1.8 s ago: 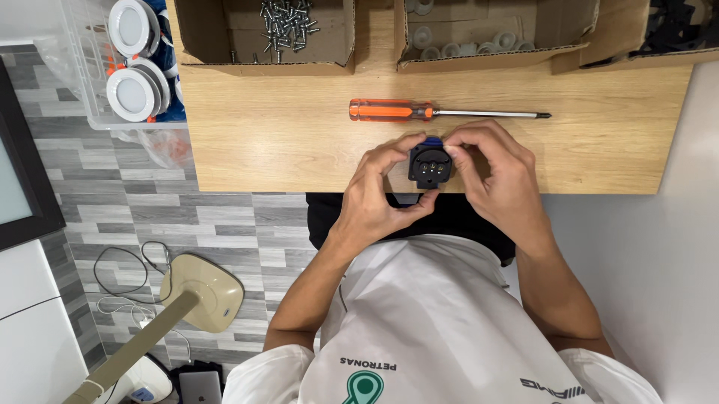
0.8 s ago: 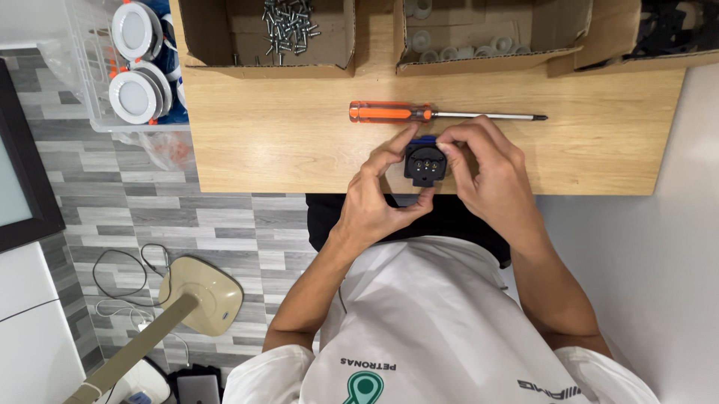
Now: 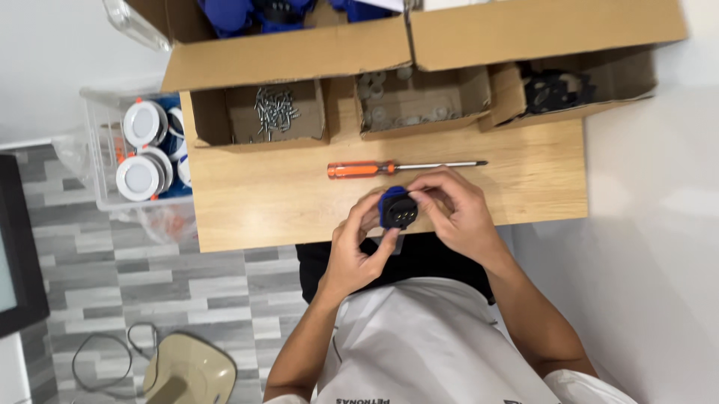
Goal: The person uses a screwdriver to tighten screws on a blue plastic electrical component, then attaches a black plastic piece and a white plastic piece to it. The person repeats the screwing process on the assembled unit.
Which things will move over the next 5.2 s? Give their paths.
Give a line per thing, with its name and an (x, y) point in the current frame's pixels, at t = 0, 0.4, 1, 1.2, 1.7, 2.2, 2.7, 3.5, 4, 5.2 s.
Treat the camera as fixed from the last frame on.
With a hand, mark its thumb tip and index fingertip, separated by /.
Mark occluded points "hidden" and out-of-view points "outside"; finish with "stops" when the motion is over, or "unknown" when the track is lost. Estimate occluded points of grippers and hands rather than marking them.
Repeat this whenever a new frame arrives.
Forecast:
blue and black socket component: (398, 209) (399, 225) (383, 244) (381, 251) (367, 238) (341, 230) (346, 222) (362, 213) (388, 217) (404, 215)
white plastic socket housing: hidden outside outside outside outside outside (516, 178) (417, 216) (415, 218) (417, 210)
left hand: (396, 231)/(382, 190) (393, 241)/(390, 205) (378, 260)/(381, 220) (371, 254)/(382, 215) (366, 261)/(365, 209) (345, 258)/(336, 203) (352, 256)/(334, 191) (373, 233)/(360, 195) (403, 234)/(390, 194) (420, 241)/(410, 195)
right hand: (412, 193)/(409, 188) (400, 206)/(394, 204) (388, 235)/(387, 229) (380, 236)/(379, 229) outside outside (511, 223)/(514, 141) (414, 242)/(416, 196) (415, 238)/(406, 195) (417, 235)/(407, 191)

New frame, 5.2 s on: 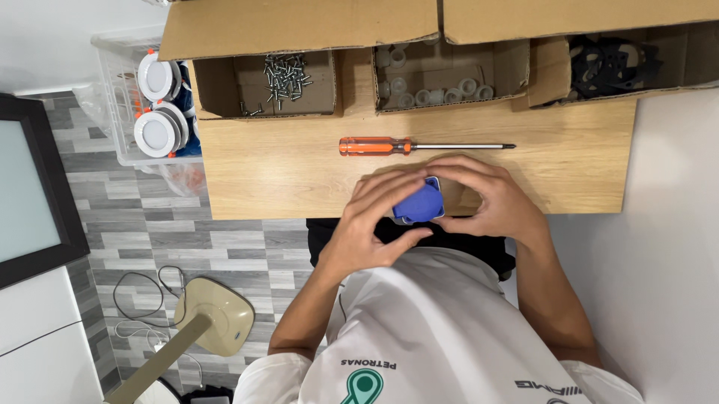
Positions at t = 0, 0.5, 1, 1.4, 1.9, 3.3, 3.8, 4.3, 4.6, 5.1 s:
blue and black socket component: (418, 201) (418, 198) (417, 206) (423, 210) (411, 208) (418, 199) (419, 206) (417, 219) (406, 213) (363, 205)
white plastic socket housing: (431, 199) (431, 197) (422, 210) (418, 218) (406, 213) (415, 203) (419, 206) (420, 206) (409, 203) (367, 196)
small translucent white threaded plug: hidden hidden hidden hidden hidden (450, 201) (449, 205) (449, 201) (440, 197) (395, 192)
left hand: (432, 229)/(426, 180) (429, 219)/(433, 188) (429, 228)/(431, 195) (422, 224)/(432, 200) (420, 242)/(406, 199) (436, 217)/(414, 184) (440, 221)/(412, 192) (439, 230)/(412, 211) (432, 228)/(398, 202) (394, 219)/(350, 195)
right hand: (431, 218)/(424, 172) (432, 216)/(424, 172) (440, 231)/(427, 167) (409, 86)/(409, 75) (425, 68)/(435, 58) (453, 208)/(452, 193) (451, 207)/(452, 196) (454, 202)/(450, 192) (441, 209)/(440, 188) (403, 187)/(407, 169)

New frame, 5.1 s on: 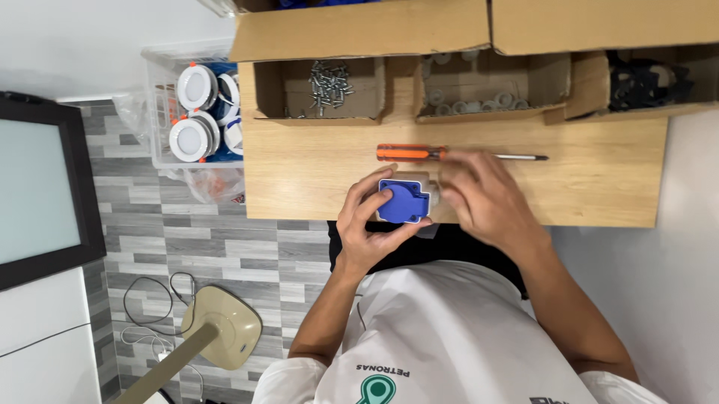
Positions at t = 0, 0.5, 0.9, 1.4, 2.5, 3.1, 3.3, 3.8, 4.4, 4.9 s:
blue and black socket component: (402, 202) (393, 206) (428, 193) (438, 190) stops
white plastic socket housing: (407, 193) (395, 199) (421, 199) (430, 196) stops
orange-handled screwdriver: (438, 154) (450, 154) (463, 107) (391, 83) (532, 150) (539, 182) (541, 185) (545, 194) (568, 197) (559, 156)
small metal screw: hidden hidden hidden hidden (357, 136) (384, 188) (386, 194) (386, 196) (405, 208) (464, 185)
left hand: (430, 217)/(392, 192) (417, 219)/(384, 194) (444, 211)/(422, 183) (456, 205)/(434, 177) (359, 193)/(353, 175) (383, 194)/(384, 182) (386, 200)/(380, 190) (389, 199)/(380, 197) (414, 214)/(403, 207) (467, 222)/(444, 167)
right hand: (437, 190)/(440, 174) (428, 167)/(422, 142) (476, 132)/(536, 107) (391, 105)/(410, 85) (568, 168)/(637, 148) (590, 193)/(645, 174) (595, 197)/(648, 173) (599, 209)/(655, 185) (622, 216)/(641, 179) (607, 167)/outside

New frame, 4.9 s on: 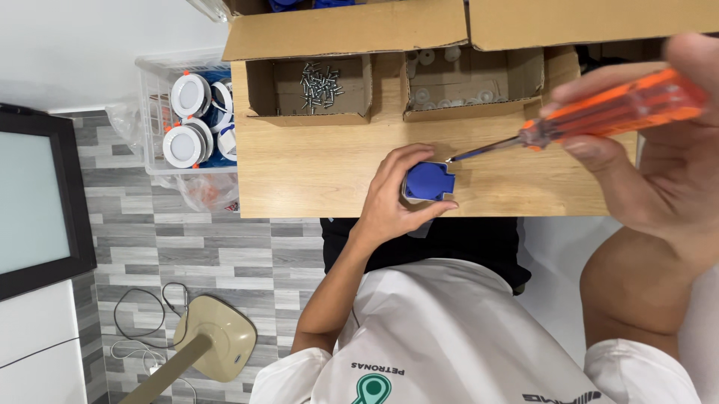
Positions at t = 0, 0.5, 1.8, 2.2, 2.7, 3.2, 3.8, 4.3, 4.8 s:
orange-handled screwdriver: (537, 134) (490, 142) (485, 158) (487, 157) (485, 153) (492, 152) (488, 160) (483, 165) (496, 178)
right hand: (580, 139)/(681, 36) (495, 152)/(546, 63) (510, 165)/(498, 110) (451, 190)/(499, 113) (475, 170)/(512, 96) (514, 165)/(502, 88) (450, 184)/(500, 116) (479, 181)/(501, 121) (540, 181)/(487, 159)

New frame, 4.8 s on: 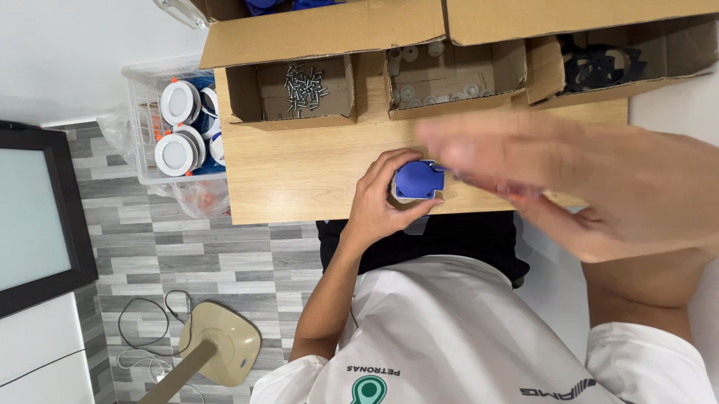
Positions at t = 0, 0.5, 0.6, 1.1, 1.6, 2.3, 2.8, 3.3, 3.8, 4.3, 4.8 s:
orange-handled screwdriver: (472, 176) (458, 166) (458, 170) (460, 168) (495, 202) (479, 182) (457, 171) (489, 199) (459, 175) (463, 172) (482, 197)
right hand: (518, 177)/(458, 159) (429, 182)/(463, 134) (429, 206)/(457, 143) (449, 205)/(470, 149) (525, 183)/(457, 182) (516, 172)/(431, 162) (423, 186)/(454, 141) (517, 171)/(458, 177) (429, 203)/(455, 151) (473, 198)/(460, 150) (502, 177)/(439, 171)

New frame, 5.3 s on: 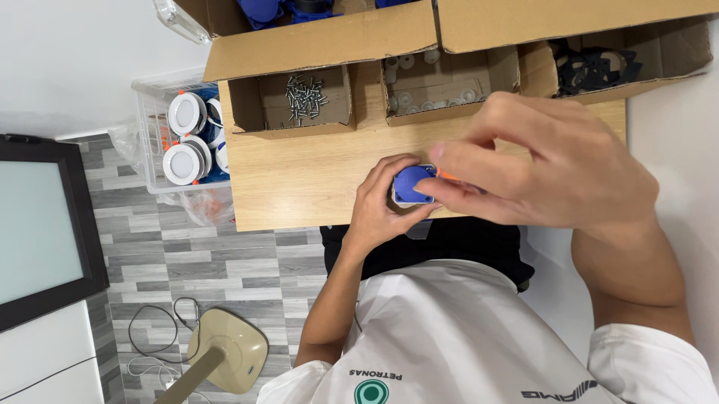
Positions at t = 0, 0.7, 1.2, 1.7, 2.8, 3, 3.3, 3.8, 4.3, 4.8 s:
orange-handled screwdriver: (449, 176) (453, 175) (444, 162) (457, 175) (348, 90) (350, 91) (382, 94) (472, 155) (497, 190) (504, 201)
small metal screw: hidden hidden hidden hidden hidden (292, 86) (312, 78) (332, 139) (365, 190) (368, 207)
left hand: (442, 204)/(418, 161) (436, 203)/(417, 161) (445, 196)/(412, 169) (445, 194)/(410, 171) (432, 202)/(420, 162) (433, 201)/(421, 161) (436, 204)/(417, 161) (350, 182)/(327, 153) (373, 194)/(365, 182) (374, 212)/(367, 207)
right hand: (427, 176)/(444, 155) (455, 196)/(446, 144) (406, 178)/(443, 119) (434, 178)/(475, 155) (361, 107)/(377, 88) (363, 108)/(379, 87) (402, 114)/(430, 99) (509, 172)/(572, 153) (543, 199)/(590, 179) (553, 205)/(597, 185)

